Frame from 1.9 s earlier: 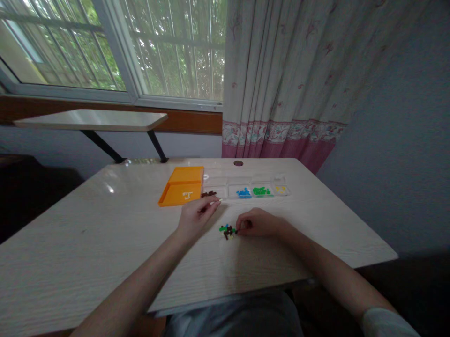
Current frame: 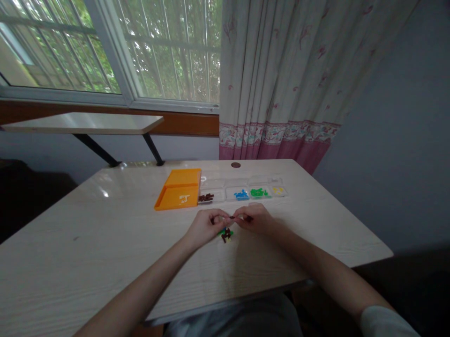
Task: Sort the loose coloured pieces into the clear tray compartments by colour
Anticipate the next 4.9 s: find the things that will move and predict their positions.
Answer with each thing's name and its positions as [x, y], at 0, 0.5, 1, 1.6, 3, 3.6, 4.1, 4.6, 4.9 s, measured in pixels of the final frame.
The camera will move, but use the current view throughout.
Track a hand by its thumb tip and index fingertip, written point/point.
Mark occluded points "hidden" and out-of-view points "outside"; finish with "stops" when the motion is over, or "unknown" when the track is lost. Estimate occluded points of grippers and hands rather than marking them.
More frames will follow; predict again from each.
small brown piece: [232, 217] [231, 219] [215, 202] [217, 204] [202, 196] hidden hidden hidden hidden
small green piece: hidden hidden [232, 234] [231, 233] [231, 233] [231, 219] [230, 220] [243, 208] [248, 203]
left hand: [230, 221]/[230, 221] [229, 222]/[229, 222] [214, 205]/[214, 206] [214, 209]/[214, 204] [201, 196]/[197, 195] [229, 224]/[230, 221] [226, 224]/[229, 222] [214, 225]/[220, 224] [214, 229]/[220, 230]
right hand: [236, 219]/[236, 218] [234, 221]/[234, 220] [238, 230]/[233, 229] [238, 235]/[230, 232] [238, 235]/[233, 233] [233, 223]/[234, 219] [233, 223]/[232, 219] [245, 209]/[244, 206] [250, 206]/[248, 203]

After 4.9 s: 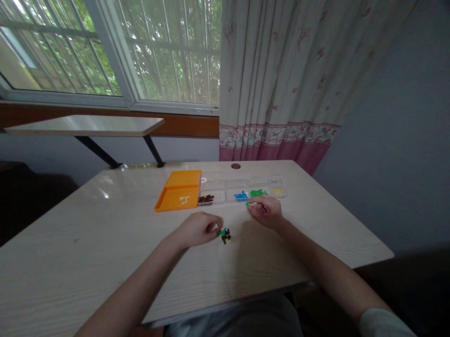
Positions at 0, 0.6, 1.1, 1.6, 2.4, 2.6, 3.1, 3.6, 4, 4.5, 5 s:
small green piece: [247, 204] [247, 204] [261, 185] hidden hidden hidden hidden hidden hidden hidden hidden
small brown piece: hidden hidden hidden [222, 211] [230, 216] [230, 215] [226, 216] [211, 196] [211, 197] [204, 199] hidden
small brown piece: hidden hidden hidden hidden hidden hidden hidden hidden [227, 231] [228, 231] [231, 215]
left hand: [214, 230]/[220, 231] [218, 229]/[217, 233] [218, 225]/[214, 231] [220, 211]/[221, 215] [227, 217]/[228, 220] [228, 218]/[228, 218] [225, 217]/[226, 218] [209, 201]/[209, 199] [210, 201]/[210, 199] [204, 197]/[203, 199] [226, 217]/[226, 217]
right hand: [249, 207]/[248, 204] [249, 205]/[247, 204] [264, 188]/[262, 187] [246, 202]/[244, 202] [232, 219]/[230, 220] [234, 218]/[231, 220] [232, 224]/[227, 217] [232, 233]/[226, 230] [233, 233]/[227, 231] [234, 228]/[230, 230] [236, 216]/[233, 215]

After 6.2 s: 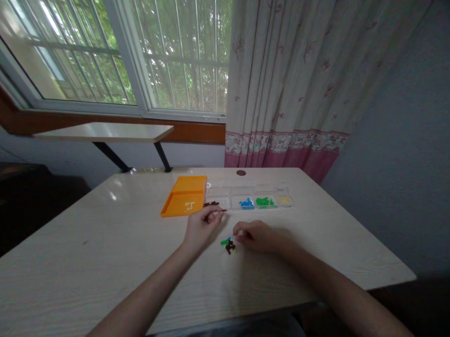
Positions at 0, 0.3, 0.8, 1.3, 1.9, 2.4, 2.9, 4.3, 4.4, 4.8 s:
small brown piece: [224, 211] [224, 212] [223, 211] [220, 210] [210, 203] [209, 204] hidden hidden hidden hidden
small brown piece: hidden [232, 244] [234, 242] [234, 240] [235, 239] [235, 237] [239, 221] [221, 210] stops
left hand: [222, 214]/[221, 213] [222, 215]/[222, 214] [221, 215]/[220, 214] [219, 214]/[218, 213] [209, 203]/[206, 207] [208, 203]/[207, 208] [231, 229]/[232, 224] [219, 213]/[219, 210] stops
right hand: [240, 238]/[234, 234] [239, 243]/[229, 245] [243, 242]/[233, 241] [243, 241]/[234, 240] [242, 240]/[235, 241] [241, 239]/[236, 239] [239, 221]/[240, 223] [243, 243]/[237, 242] stops

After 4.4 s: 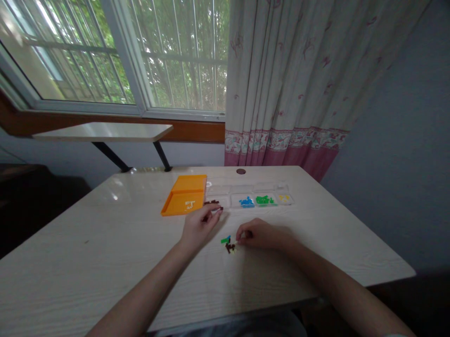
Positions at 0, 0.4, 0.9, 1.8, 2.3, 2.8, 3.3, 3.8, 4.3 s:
small brown piece: [221, 209] [219, 208] [211, 202] hidden hidden hidden hidden hidden hidden
small white piece: [236, 242] [237, 241] [237, 240] [234, 224] [232, 220] [220, 207] [221, 209] [203, 199] [188, 202]
left hand: [219, 213]/[220, 209] [217, 212]/[217, 208] [212, 206]/[210, 204] [233, 227]/[232, 228] [230, 223]/[229, 224] [218, 212]/[217, 211] [218, 213]/[218, 212] [203, 203]/[201, 202] [187, 201]/[184, 203]
right hand: [243, 242]/[238, 241] [243, 241]/[238, 241] [241, 240]/[239, 240] [238, 226]/[238, 226] [239, 224]/[238, 222] [242, 250]/[235, 251] [244, 249]/[237, 250] [245, 249]/[239, 249] [244, 247]/[239, 245]

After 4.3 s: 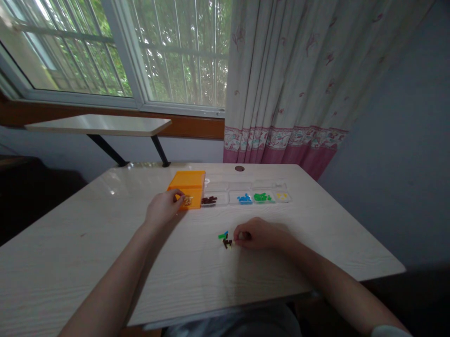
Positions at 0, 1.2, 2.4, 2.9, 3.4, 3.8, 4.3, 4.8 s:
small white piece: [234, 242] [232, 221] [220, 207] [207, 199] [190, 196] hidden hidden hidden
small white piece: hidden hidden [232, 239] [233, 235] [233, 233] [235, 224] stops
left hand: [185, 197]/[182, 199] [231, 224]/[232, 223] [218, 210]/[218, 206] [206, 202]/[205, 200] [191, 197]/[188, 196] [222, 217]/[224, 218] [231, 226]/[232, 225] [235, 227]/[234, 226]
right hand: [241, 243]/[236, 241] [237, 224]/[236, 223] [239, 239]/[232, 239] [238, 237]/[234, 236] [238, 234]/[234, 233] [238, 226]/[234, 224] stops

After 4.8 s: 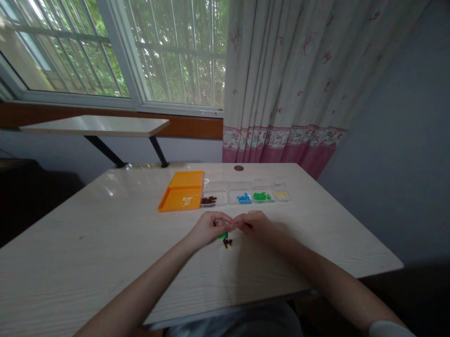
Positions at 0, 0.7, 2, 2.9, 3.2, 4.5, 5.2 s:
small white piece: [234, 223] [229, 218] [217, 206] [189, 196] [189, 197] hidden hidden
small white piece: hidden hidden hidden [230, 236] [230, 236] [231, 223] [214, 199]
left hand: [234, 227]/[233, 226] [230, 218]/[227, 221] [217, 207]/[216, 205] [189, 198]/[186, 197] [189, 199]/[187, 197] [231, 224]/[230, 226] [213, 202]/[213, 200]
right hand: [238, 224]/[232, 224] [240, 223]/[232, 221] [238, 236]/[229, 236] [237, 237]/[229, 237] [235, 237]/[230, 236] [236, 226]/[232, 222] [235, 242]/[228, 243]

